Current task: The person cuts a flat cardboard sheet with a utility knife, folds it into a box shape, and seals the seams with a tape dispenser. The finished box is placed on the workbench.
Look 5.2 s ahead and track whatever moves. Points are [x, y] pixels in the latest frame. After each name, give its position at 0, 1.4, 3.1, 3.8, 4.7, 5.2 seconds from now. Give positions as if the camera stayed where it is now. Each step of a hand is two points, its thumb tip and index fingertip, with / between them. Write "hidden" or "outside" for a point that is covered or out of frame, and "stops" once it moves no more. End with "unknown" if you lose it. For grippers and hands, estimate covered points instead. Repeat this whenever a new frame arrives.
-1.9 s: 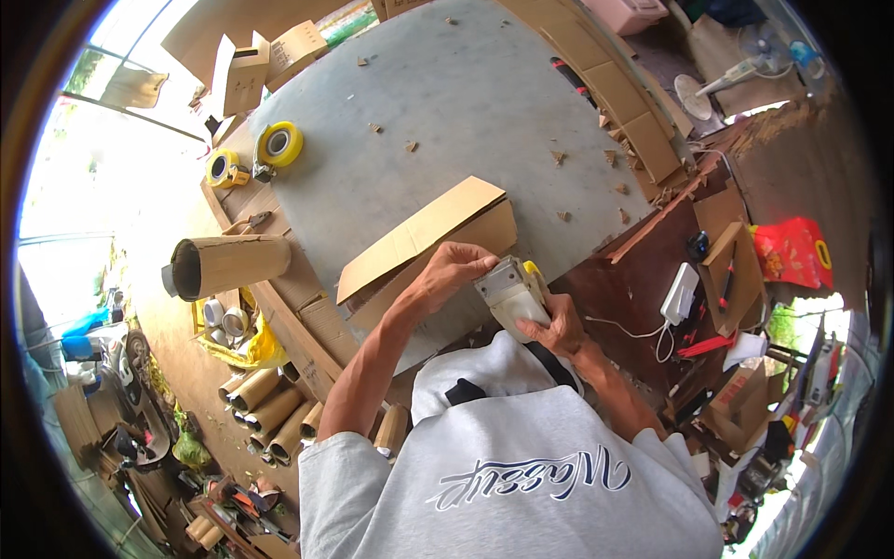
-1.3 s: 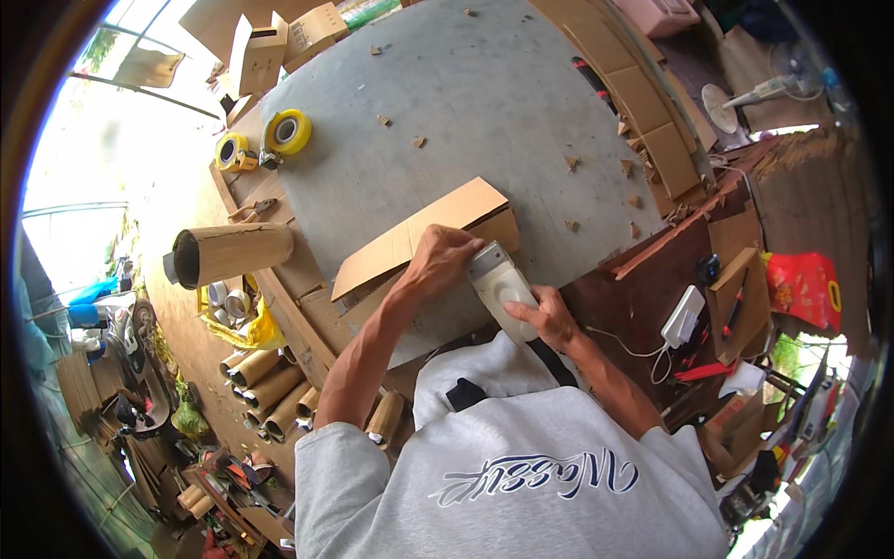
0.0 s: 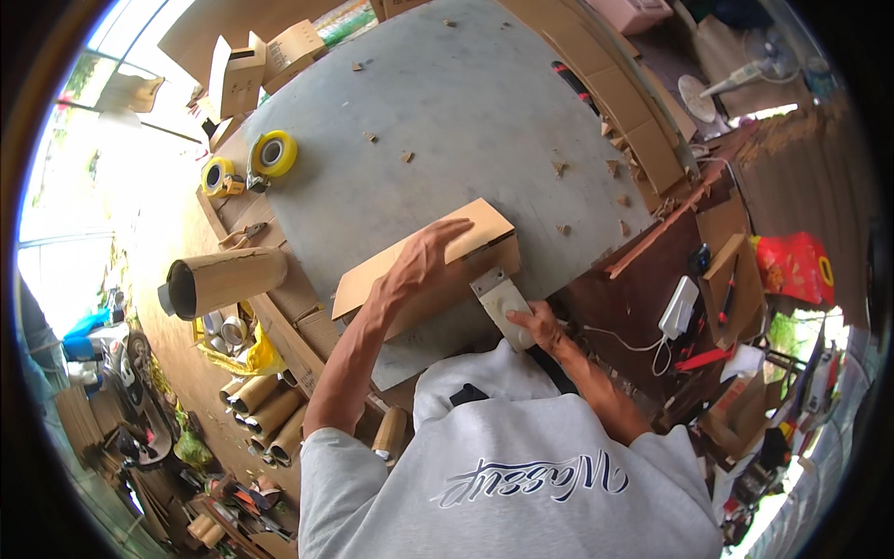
white tape dispenser with yellowish tape roll: [504, 307] [509, 319] [558, 352] [452, 383] [404, 358] [401, 358]
left hand: [456, 252]/[466, 222] [481, 275]/[489, 260] [385, 290]/[361, 254] [405, 351]/[421, 331] [352, 286]/[358, 285] [360, 276]/[361, 276]
right hand: [510, 312]/[510, 319] [518, 312]/[515, 326] [562, 356]/[556, 362] [461, 406]/[469, 389] [403, 362]/[421, 372] [399, 357]/[412, 370]

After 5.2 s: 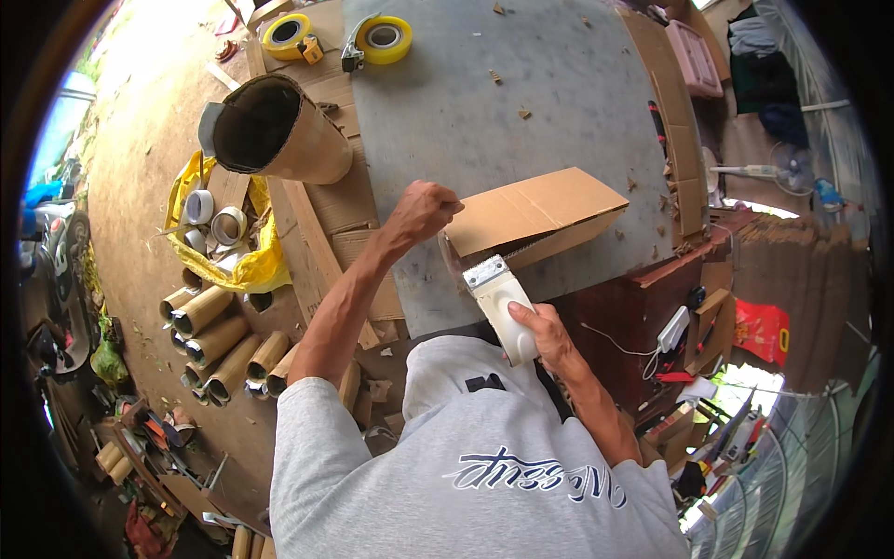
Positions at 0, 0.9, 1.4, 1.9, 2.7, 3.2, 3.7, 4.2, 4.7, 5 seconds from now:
white tape dispenser with yellowish tape roll: [503, 307] [504, 309] [507, 333] [496, 331] [485, 319] [489, 316] [527, 325] [555, 353] [544, 297] [532, 291]
left hand: [458, 207]/[453, 208] [478, 272]/[477, 235] [465, 265]/[478, 237] [461, 265]/[475, 233] [474, 268]/[478, 236] [470, 266]/[476, 234] [502, 247]/[486, 232] [540, 315]/[540, 320] [509, 220]/[503, 217] [499, 223]/[493, 218]
right hand: [513, 305]/[502, 323] [514, 304]/[504, 326] [519, 330]/[505, 348] [503, 319]/[496, 342] [482, 303]/[490, 320] [474, 297]/[478, 294] [536, 330]/[527, 335] [568, 365]/[560, 352] [557, 299]/[545, 317] [544, 289]/[535, 311]

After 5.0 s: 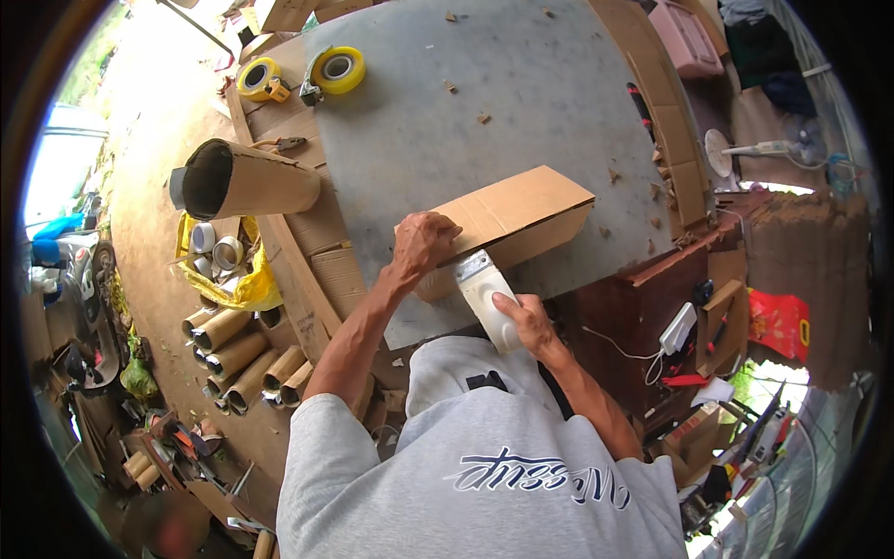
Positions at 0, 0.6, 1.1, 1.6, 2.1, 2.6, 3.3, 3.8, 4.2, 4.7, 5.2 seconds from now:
long brown cardboard box: [500, 224] [495, 223] [497, 226] [500, 231] [500, 229] [501, 232] [510, 222] [522, 223] stops
white tape dispenser with yellowish tape roll: [489, 298] [491, 298] [497, 325] [488, 309] [484, 312] [483, 325] [550, 348] [490, 362] [429, 342] [430, 318] [429, 315]
left hand: [455, 231]/[450, 228] [458, 262]/[468, 226] [459, 268]/[470, 229] [474, 266]/[468, 226] [472, 260]/[464, 225] [477, 254]/[463, 230] [445, 252]/[430, 226] [489, 315]/[487, 326] [431, 297]/[430, 304] [438, 208]/[440, 212] [471, 224]/[468, 221]
right hand: [498, 295]/[497, 318] [499, 293]/[496, 317] [505, 318]/[499, 339] [489, 296]/[494, 319] [477, 297]/[488, 311] [475, 305]/[481, 299] [556, 363]/[546, 351] [487, 388]/[499, 366] [426, 361]/[441, 357] [414, 330]/[435, 338] [411, 327]/[430, 335]

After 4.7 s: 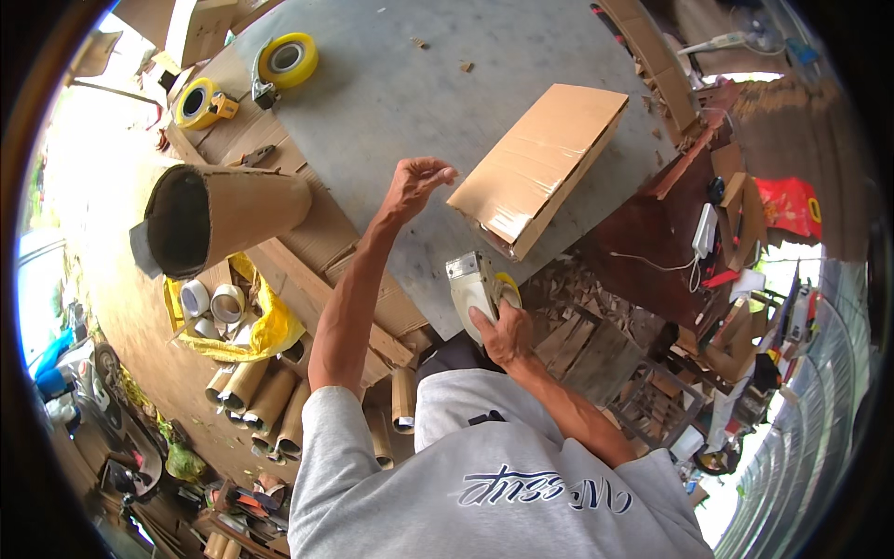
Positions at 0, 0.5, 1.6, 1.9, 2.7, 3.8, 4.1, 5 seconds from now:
long brown cardboard box: [539, 165] [546, 167] [560, 171] [561, 171] [548, 160] [539, 169] [526, 158] [507, 148]
white tape dispenser with yellowish tape roll: [479, 293] [474, 291] [533, 307] [575, 294] [563, 269] [619, 112] [631, 190] [565, 303]
left hand: [453, 173]/[454, 177] [490, 180]/[484, 178] [512, 229]/[516, 158] [511, 229]/[518, 159] [521, 226]/[524, 164] [488, 249]/[488, 186] [439, 195]/[441, 195] [475, 257]/[451, 227]
right hand: [469, 312]/[490, 312] [461, 310]/[480, 310] [508, 326]/[524, 325] [549, 311]/[571, 303] [537, 268]/[543, 276] [617, 122]/[617, 135] [637, 196]/[624, 202] [566, 334]/[565, 309]

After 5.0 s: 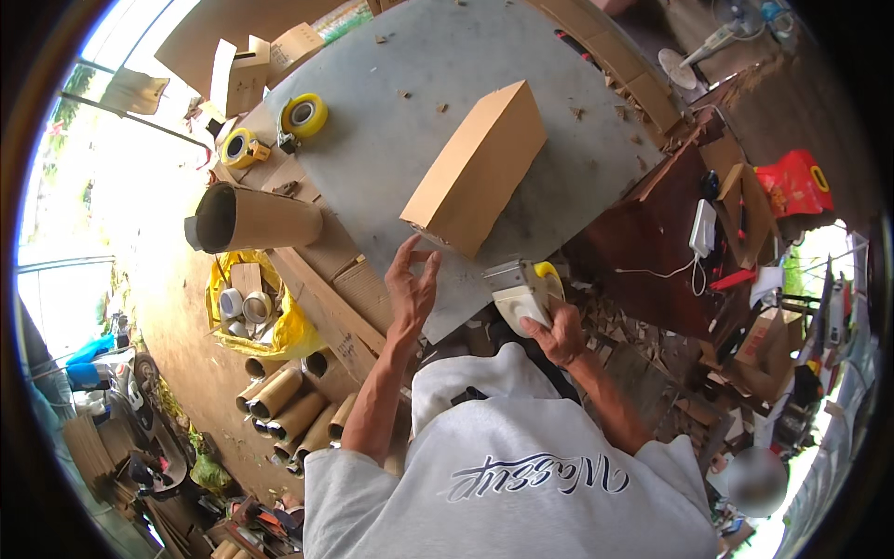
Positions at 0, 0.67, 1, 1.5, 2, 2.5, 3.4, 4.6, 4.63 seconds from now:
white tape dispenser with yellowish tape roll: [522, 295] [442, 294] [437, 278] [444, 275] [442, 275] [482, 290] [522, 256] [515, 266] [515, 265]
left hand: [439, 258]/[422, 236] [408, 234]/[410, 238] [401, 189]/[405, 192] [436, 187]/[411, 164] [451, 225]/[443, 174] [449, 226]/[446, 174] [450, 232]/[447, 176] [462, 232]/[458, 177] [462, 232]/[458, 177]
right hand: [521, 321]/[528, 303] [439, 310]/[463, 307] [427, 293]/[452, 294] [429, 291]/[453, 298] [417, 288]/[440, 292] [456, 312]/[475, 312] [499, 270]/[516, 263] [492, 263]/[502, 263] [491, 263]/[501, 263]

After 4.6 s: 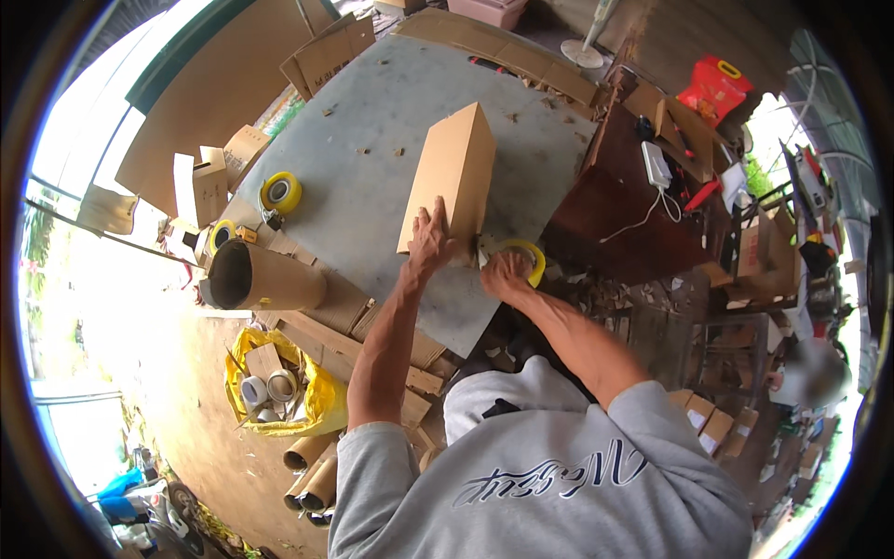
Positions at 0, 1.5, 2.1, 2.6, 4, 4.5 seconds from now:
long brown cardboard box: [453, 179] [458, 196] [455, 198] [455, 198] [455, 194] [463, 195]
white tape dispenser with yellowish tape roll: [511, 261] [551, 256] [506, 300] [459, 309] [457, 299] [500, 314]
left hand: [454, 245]/[434, 200] [443, 261]/[430, 256] [470, 278]/[476, 281] [412, 258]/[417, 262] [457, 250]/[428, 213] [437, 253]/[425, 202]
right hand: [489, 268]/[499, 264] [561, 263]/[555, 263] [518, 313]/[525, 303] [457, 319]/[483, 320] [437, 314]/[461, 314] [481, 337]/[499, 337]

